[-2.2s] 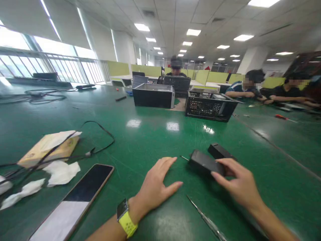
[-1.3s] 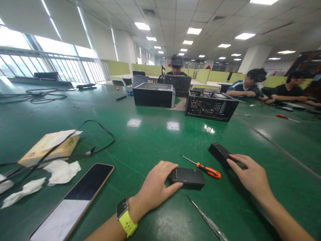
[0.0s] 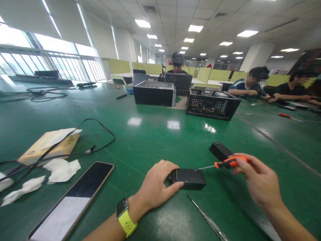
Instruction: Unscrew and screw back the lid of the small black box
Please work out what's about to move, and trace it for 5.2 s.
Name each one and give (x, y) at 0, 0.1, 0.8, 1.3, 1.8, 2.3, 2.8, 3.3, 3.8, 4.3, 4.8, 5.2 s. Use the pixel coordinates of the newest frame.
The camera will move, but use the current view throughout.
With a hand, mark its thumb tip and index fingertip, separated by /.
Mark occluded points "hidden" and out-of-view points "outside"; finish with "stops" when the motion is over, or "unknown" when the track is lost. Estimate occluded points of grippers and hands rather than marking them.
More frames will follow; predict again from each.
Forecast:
orange and black screwdriver: (227, 163) (234, 161) (227, 161) (225, 158) (216, 165) (215, 166) (217, 166) (217, 170) (213, 169) (213, 173) stops
thin clear-handled screwdriver: (208, 220) (208, 220) (208, 220) (208, 220) (208, 220) (208, 220) (208, 220) (208, 220) (208, 220) (206, 222) (216, 212) (210, 213)
right hand: (237, 159)/(233, 157) (251, 156)/(245, 153) (233, 156)/(228, 145) (225, 145)/(227, 153) (219, 149)/(221, 161) (217, 151)/(220, 162) (219, 150)/(222, 162) (217, 159)/(221, 166) (217, 173)/(219, 173) outside (220, 223)/(237, 230) (201, 211)/(217, 221)

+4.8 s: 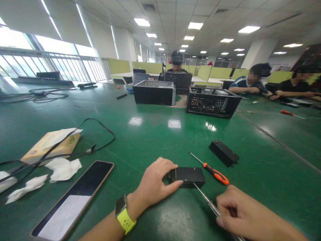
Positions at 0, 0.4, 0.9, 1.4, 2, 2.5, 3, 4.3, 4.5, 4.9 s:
small black box: (188, 177) (187, 177) (187, 177) (191, 181) (248, 155) (242, 155) stops
small black box: (224, 153) (224, 153) (224, 153) (224, 153) (224, 153) (223, 151) (188, 175) (186, 176) stops
orange and black screwdriver: (212, 171) (212, 171) (212, 171) (212, 171) (212, 171) (212, 171) (212, 171) (231, 162) (230, 163) (216, 150)
thin clear-handled screwdriver: (214, 209) (208, 210) (208, 220) stops
left hand: (181, 182)/(179, 169) (181, 182)/(179, 171) (182, 183)/(180, 166) (185, 188)/(183, 173) (178, 179)/(178, 161) (178, 178)/(178, 163) (180, 179)/(179, 164) (180, 179)/(179, 168) stops
right hand: (218, 220)/(235, 227) (199, 208)/(215, 218) outside (195, 190)/(194, 166) (246, 155)/(257, 156) (224, 156)/(228, 149) (206, 184)/(202, 163) (240, 160)/(235, 157) (239, 161)/(234, 158) (215, 140)/(226, 152)

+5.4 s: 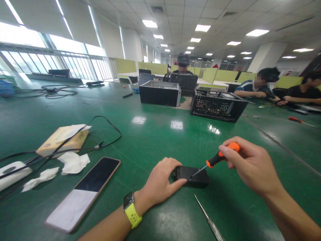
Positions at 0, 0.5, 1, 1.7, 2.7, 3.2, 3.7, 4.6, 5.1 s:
orange and black screwdriver: (217, 159) (217, 159) (215, 160) (222, 162) (220, 171) stops
thin clear-handled screwdriver: (210, 220) (210, 220) (210, 220) (210, 220) (211, 221) (213, 215) (212, 217) (209, 210) (206, 225)
right hand: (221, 146)/(222, 154) (219, 149)/(220, 155) (218, 149)/(219, 156) (225, 168)/(226, 165) (223, 234)/outside (212, 219)/(226, 232) (208, 218)/(220, 232) (200, 192)/(201, 207) (209, 238)/outside

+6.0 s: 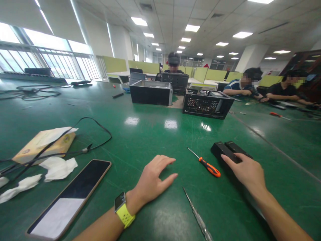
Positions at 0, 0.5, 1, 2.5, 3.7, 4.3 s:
small black box: (238, 149) (240, 151) (181, 166) (181, 167) (177, 166) (180, 165)
orange and black screwdriver: (206, 165) (206, 165) (206, 165) (222, 158) (200, 143) (200, 150)
left hand: (175, 174)/(177, 162) (174, 173)/(175, 162) (177, 180)/(176, 156) (176, 175)/(176, 165) stops
right hand: (223, 154)/(231, 155) (242, 156)/(248, 154) (191, 178)/(189, 160) (235, 157)/(230, 153) (206, 140)/(203, 137) (205, 142)/(210, 148)

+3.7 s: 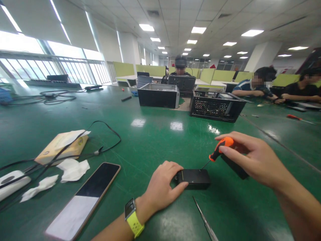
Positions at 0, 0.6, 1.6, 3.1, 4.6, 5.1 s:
orange and black screwdriver: (217, 153) (217, 162) (217, 162) (230, 156) (220, 178) (220, 178)
thin clear-handled screwdriver: (206, 222) (206, 222) (206, 222) (206, 222) (222, 215) (212, 214)
right hand: (220, 148)/(216, 144) (220, 150)/(224, 156) (219, 152)/(223, 156) (234, 153)/(244, 159) (218, 220)/(235, 228) (202, 209)/(218, 222)

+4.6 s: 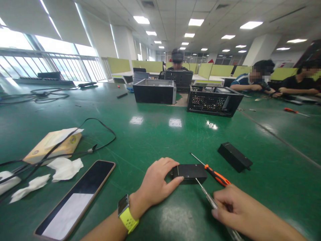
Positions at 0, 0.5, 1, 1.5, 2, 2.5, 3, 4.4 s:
small black box: (190, 173) (189, 174) (190, 174) (191, 173) (227, 152) (220, 155) stops
small black box: (235, 157) (235, 157) (235, 157) (235, 157) (235, 157) (235, 157) (195, 169) (190, 172)
orange and black screwdriver: (213, 173) (213, 173) (213, 173) (213, 173) (213, 173) (213, 173) (213, 173) (235, 165)
thin clear-handled screwdriver: (217, 208) (206, 208) (207, 220) (205, 215) stops
right hand: (213, 214)/(229, 221) (197, 203)/(213, 215) outside (200, 180)/(200, 162) (225, 158)/(233, 153) (239, 159)/(245, 154) (207, 177)/(203, 162) (248, 162)/(242, 163)

